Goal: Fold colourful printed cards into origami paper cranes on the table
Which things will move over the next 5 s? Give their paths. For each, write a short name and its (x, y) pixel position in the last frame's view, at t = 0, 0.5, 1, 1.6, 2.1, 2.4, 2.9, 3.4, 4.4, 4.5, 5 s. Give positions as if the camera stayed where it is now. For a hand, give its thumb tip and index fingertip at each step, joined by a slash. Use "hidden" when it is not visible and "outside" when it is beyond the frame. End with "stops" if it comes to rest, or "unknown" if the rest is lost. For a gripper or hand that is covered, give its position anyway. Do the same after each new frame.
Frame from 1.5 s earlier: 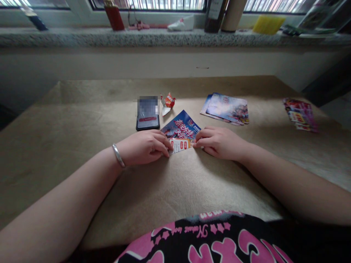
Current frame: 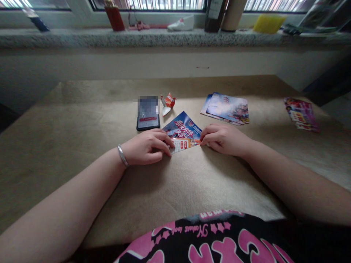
colourful printed origami paper: (184, 132) (185, 133) (184, 131) (195, 139) (195, 142) (192, 144) (196, 131) (194, 131) (194, 131) (194, 132) (198, 131)
left hand: (163, 152)/(171, 159) (165, 152)/(167, 160) (174, 153)/(178, 147) (175, 148)/(188, 149) (173, 146)/(182, 145) (173, 145)/(181, 141) (176, 149)/(186, 140) (176, 149)/(182, 146) (175, 148)/(176, 144) (175, 147)/(180, 143) (176, 150)/(185, 142)
right hand: (208, 141)/(203, 148) (219, 138)/(213, 145) (221, 131)/(215, 139) (211, 135)/(200, 134) (209, 134)/(201, 132) (209, 133)/(203, 135) (214, 123)/(206, 125) (209, 128)/(203, 130) (208, 141)/(204, 141) (207, 142)/(204, 143) (207, 137)/(207, 140)

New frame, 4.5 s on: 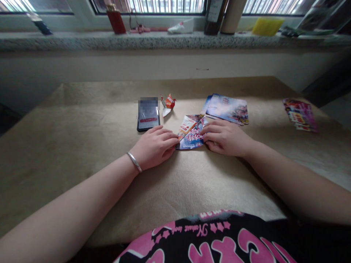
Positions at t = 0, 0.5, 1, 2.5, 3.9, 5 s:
left hand: (175, 148)/(180, 144) (176, 151)/(186, 143) (175, 152)/(187, 142) (178, 157)/(189, 146) (177, 155)/(189, 145) (175, 152)/(184, 150)
right hand: (207, 143)/(203, 144) (207, 139)/(207, 141) (205, 136)/(205, 139) (204, 132)/(203, 127) (191, 141)/(196, 140) (190, 141)/(195, 140)

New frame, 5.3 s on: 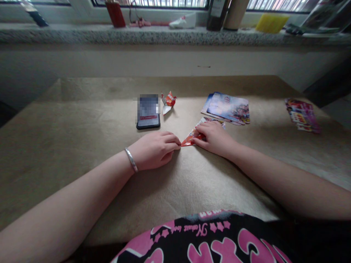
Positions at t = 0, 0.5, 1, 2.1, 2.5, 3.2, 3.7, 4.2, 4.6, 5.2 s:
left hand: (173, 150)/(181, 151) (175, 150)/(186, 148) (176, 151)/(186, 148) (175, 149)/(181, 148) (176, 151)/(183, 147) (166, 153)/(176, 153) (169, 152)/(179, 149) (173, 149)/(180, 150) (175, 150)/(183, 148) (176, 150)/(182, 148)
right hand: (191, 140)/(196, 139) (188, 141)/(193, 141) (188, 140)/(192, 140) (190, 146)/(186, 146) (191, 146)/(186, 146) (192, 146)/(187, 147) (191, 147)/(186, 146) (193, 145)/(184, 146) (202, 143)/(190, 145) (205, 141)/(196, 143)

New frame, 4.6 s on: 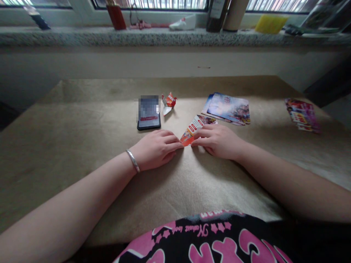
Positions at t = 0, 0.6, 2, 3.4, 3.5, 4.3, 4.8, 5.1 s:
colourful printed origami paper: (195, 129) (195, 130) (196, 129) (199, 130) (199, 130) (196, 129) (191, 137) (190, 140)
left hand: (176, 151)/(184, 148) (176, 151)/(183, 149) (176, 153)/(187, 146) (179, 154)/(189, 145) (178, 154)/(188, 145) (178, 155)/(189, 146) (181, 150)/(191, 149) (179, 151)/(186, 140)
right hand: (203, 143)/(191, 145) (206, 141)/(196, 144) (205, 142)/(199, 145) (218, 139)/(214, 143) (218, 139)/(214, 144) (213, 135)/(213, 135) (202, 134)/(199, 129) (201, 134)/(195, 128)

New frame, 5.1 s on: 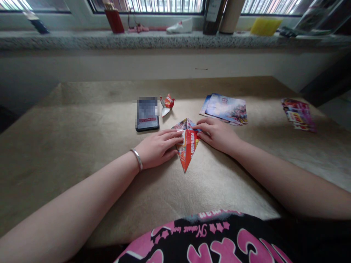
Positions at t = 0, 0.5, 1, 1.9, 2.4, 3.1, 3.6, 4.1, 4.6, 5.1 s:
colourful printed origami paper: (187, 141) (187, 140) (189, 141) (189, 144) (189, 143) (187, 142) (186, 139) (182, 134) stops
left hand: (177, 151)/(184, 141) (177, 149)/(184, 141) (178, 148)/(184, 141) (180, 149)/(180, 134) (181, 150)/(184, 132) (172, 147)/(177, 147) (167, 146)/(167, 144) (163, 144)/(159, 148) (170, 140)/(162, 140) (169, 138)/(161, 138)
right hand: (198, 135)/(193, 129) (200, 131)/(197, 132) (201, 139)/(208, 143) (197, 147)/(192, 138) (197, 144)/(188, 134) (200, 141)/(193, 137) (204, 145)/(196, 141) (209, 142)/(202, 142) (199, 136)/(205, 137) (200, 135)/(204, 133)

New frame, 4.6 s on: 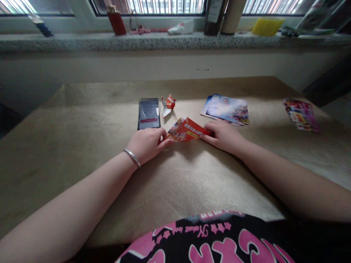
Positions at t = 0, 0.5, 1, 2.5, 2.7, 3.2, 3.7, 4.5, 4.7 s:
left hand: (171, 140)/(163, 140) (170, 138)/(163, 138) (167, 142)/(163, 139) (176, 155)/(174, 151) (175, 154)/(172, 151) (175, 154)/(173, 152) (172, 151)/(170, 152) (177, 144)/(171, 151) (176, 142)/(170, 147)
right hand: (200, 136)/(206, 137) (202, 135)/(205, 134) (211, 136)/(206, 133) (206, 145)/(204, 146) (206, 145)/(203, 147) (202, 145)/(200, 148) (200, 145)/(198, 146) (197, 146)/(194, 147) (198, 144)/(195, 145)

